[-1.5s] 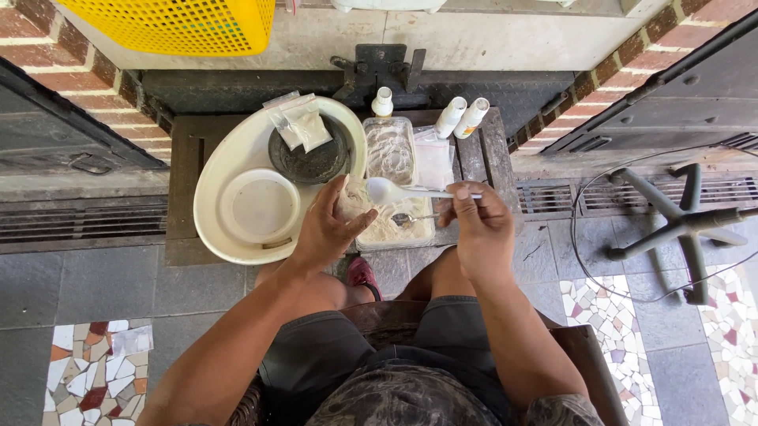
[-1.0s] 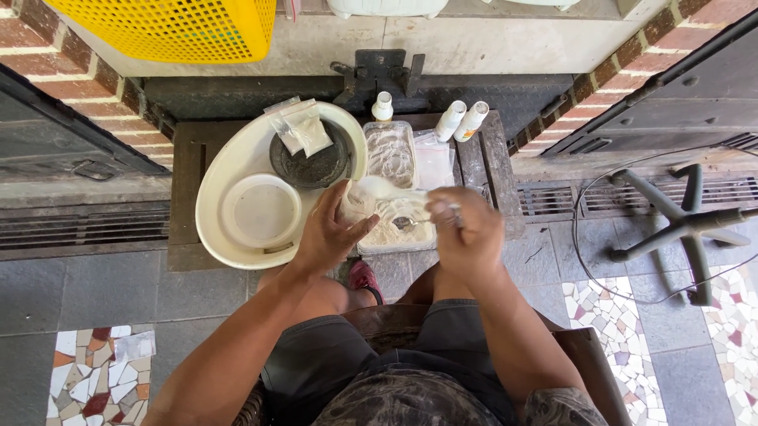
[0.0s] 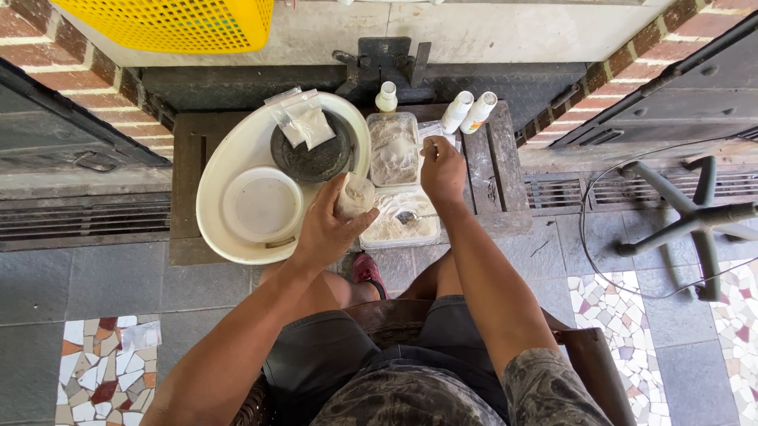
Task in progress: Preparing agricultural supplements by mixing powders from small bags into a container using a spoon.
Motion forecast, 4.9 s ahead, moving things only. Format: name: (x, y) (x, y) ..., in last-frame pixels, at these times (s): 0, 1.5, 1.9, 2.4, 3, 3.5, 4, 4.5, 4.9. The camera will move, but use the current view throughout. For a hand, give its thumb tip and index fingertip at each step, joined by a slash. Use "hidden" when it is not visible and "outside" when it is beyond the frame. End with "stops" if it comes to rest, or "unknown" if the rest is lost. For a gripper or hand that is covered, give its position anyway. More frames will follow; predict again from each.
white plastic spoon: (417, 154) (423, 182) (388, 208) (436, 143) (430, 148) (431, 148) (433, 168) (400, 193) (429, 169)
right hand: (432, 144)/(425, 144) (474, 171)/(457, 177) (402, 206)/(397, 211) (457, 143)/(452, 142) (442, 143)/(437, 143) (449, 148)/(443, 148) (478, 167)/(465, 168) (426, 198)/(421, 197) (470, 174)/(455, 173)

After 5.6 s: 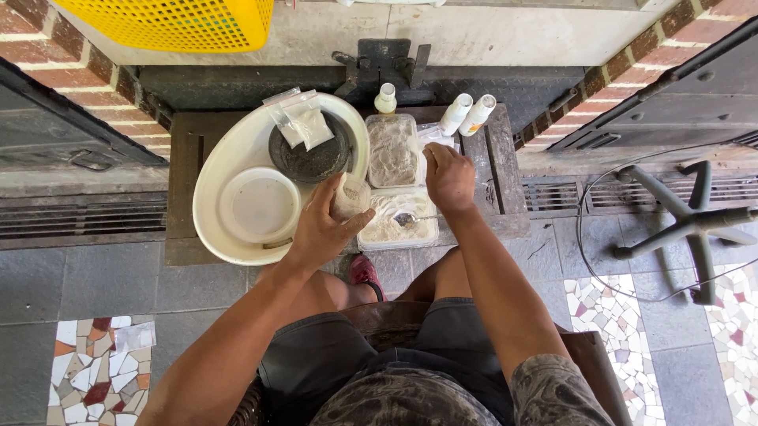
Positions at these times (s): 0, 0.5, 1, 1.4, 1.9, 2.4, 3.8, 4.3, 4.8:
white plastic spoon: (419, 151) (416, 154) (419, 153) (422, 157) (439, 161) (411, 191) hidden hidden hidden
small clear plastic bag of powder: (351, 198) (352, 198) (352, 200) (352, 199) (354, 200) (357, 202) (354, 197) (352, 194) (383, 191)
left hand: (370, 215)/(342, 177) (371, 216)/(342, 177) (371, 217)/(343, 178) (372, 218)/(342, 179) (373, 216)/(346, 178) (372, 219)/(346, 180) (372, 213)/(344, 176) (370, 214)/(339, 170) (348, 192)/(353, 179)
right hand: (426, 151)/(427, 150) (422, 153)/(420, 151) (429, 154)/(426, 154) (436, 153)/(431, 153) (472, 161)/(461, 160) (455, 186)/(442, 191) (385, 188)/(386, 174) (364, 203)/(367, 203) (396, 195)/(397, 207)

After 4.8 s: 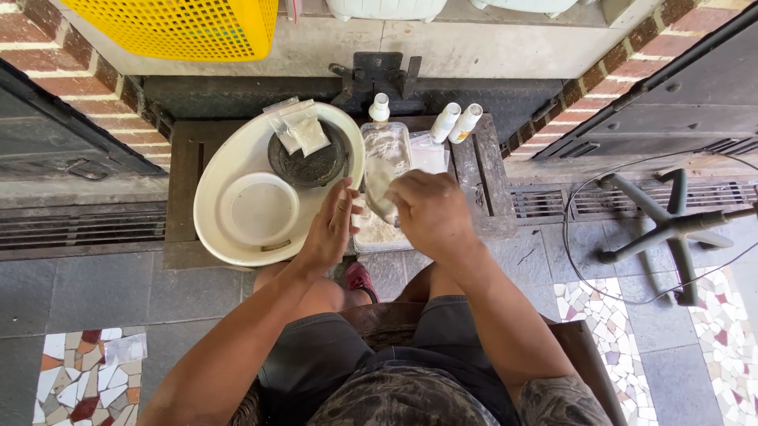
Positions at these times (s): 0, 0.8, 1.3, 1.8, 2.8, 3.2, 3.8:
small clear plastic bag of powder: (379, 187) (352, 201) (345, 206) (335, 204) stops
left hand: (346, 187)/(350, 179) (323, 185)/(352, 193) (316, 179)/(341, 197) (318, 179)/(327, 195) stops
right hand: (390, 191)/(392, 202) (372, 217)/(371, 220) (361, 221)/(361, 210) (405, 178)/(427, 156) (409, 156)/(405, 155) (404, 157)/(399, 155) (415, 160)/(410, 158)

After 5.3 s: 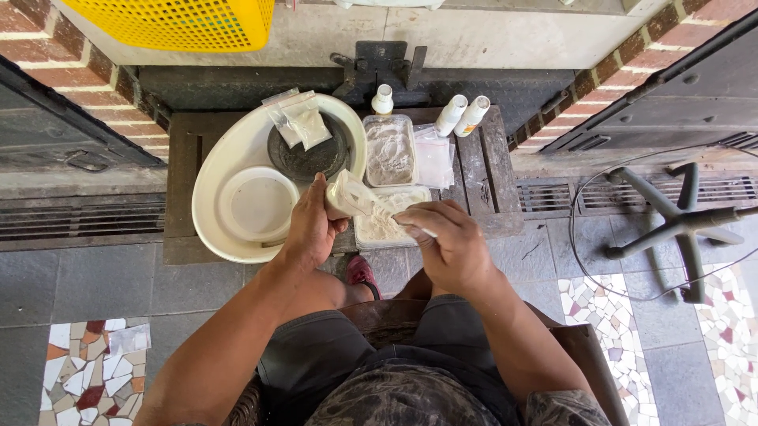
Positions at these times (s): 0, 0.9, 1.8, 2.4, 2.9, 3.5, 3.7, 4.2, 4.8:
white plastic spoon: (386, 213) (420, 167) (432, 176) (408, 197) (426, 167) (422, 170) (421, 170) (422, 169) (436, 187)
right hand: (409, 220)/(397, 218) (431, 166)/(425, 163) (463, 183)/(449, 179) (432, 208)/(422, 204) (457, 182)/(442, 174) (434, 174)/(427, 169) (435, 170)/(428, 167) (434, 168)/(427, 166) (474, 192)/(458, 188)

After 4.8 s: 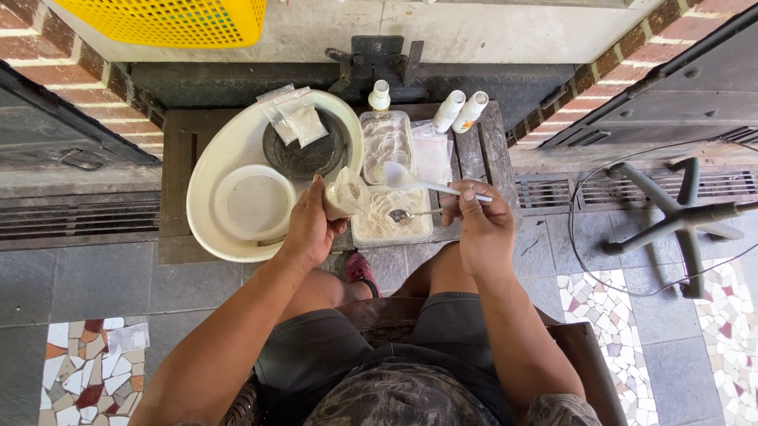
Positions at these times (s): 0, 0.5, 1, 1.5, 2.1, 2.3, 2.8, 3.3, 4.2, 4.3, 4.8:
white plastic spoon: (431, 186) (402, 198) (380, 202) (379, 204) (423, 158) (412, 156) (417, 158) (419, 161) (403, 184) (392, 191) (411, 162)
right hand: (470, 191)/(453, 187) (428, 204)/(418, 200) (399, 214)/(385, 212) (399, 211)/(388, 210) (452, 171)/(437, 164) (427, 159)/(421, 155) (432, 158)/(425, 155) (430, 161)/(424, 156) (434, 191)/(422, 188) (409, 200)/(400, 197) (430, 169)/(421, 163)

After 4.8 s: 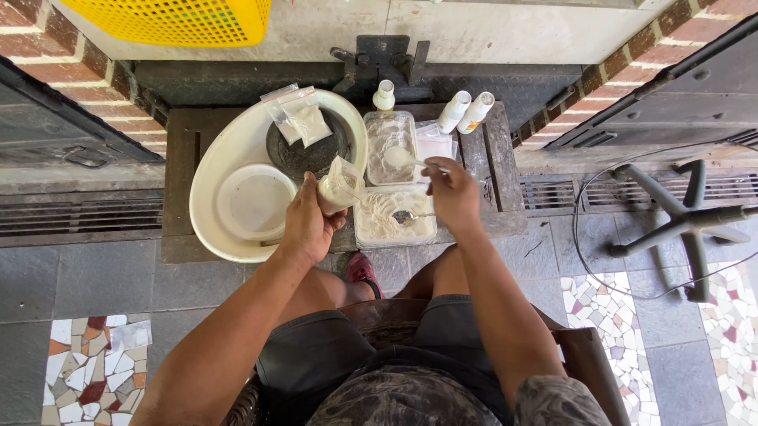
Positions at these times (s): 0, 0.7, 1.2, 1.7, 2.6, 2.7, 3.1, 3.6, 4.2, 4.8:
white plastic spoon: (416, 163) (424, 163) (424, 162) (438, 167) (396, 192) (415, 178) (404, 163) hidden hidden hidden
small clear plastic bag of powder: (339, 186) (341, 188) (342, 189) (345, 188) (342, 187) (341, 184) (338, 185) (339, 184) (377, 193) (386, 213)
left hand: (309, 174)/(328, 186) (311, 174)/(331, 188) (311, 175)/(332, 188) (314, 176)/(334, 188) (311, 174)/(331, 187) (310, 172)/(328, 186) (309, 173)/(331, 186) (309, 174)/(336, 185) (315, 180)/(341, 187) (405, 244)/(388, 202)
right hand: (435, 171)/(426, 165) (439, 170)/(432, 163) (435, 165)/(429, 160) (467, 175)/(455, 169) (420, 211)/(411, 206) (446, 198)/(432, 194) (413, 168)/(409, 163) (361, 202)/(358, 190) (389, 183)/(388, 183) (403, 217)/(406, 222)

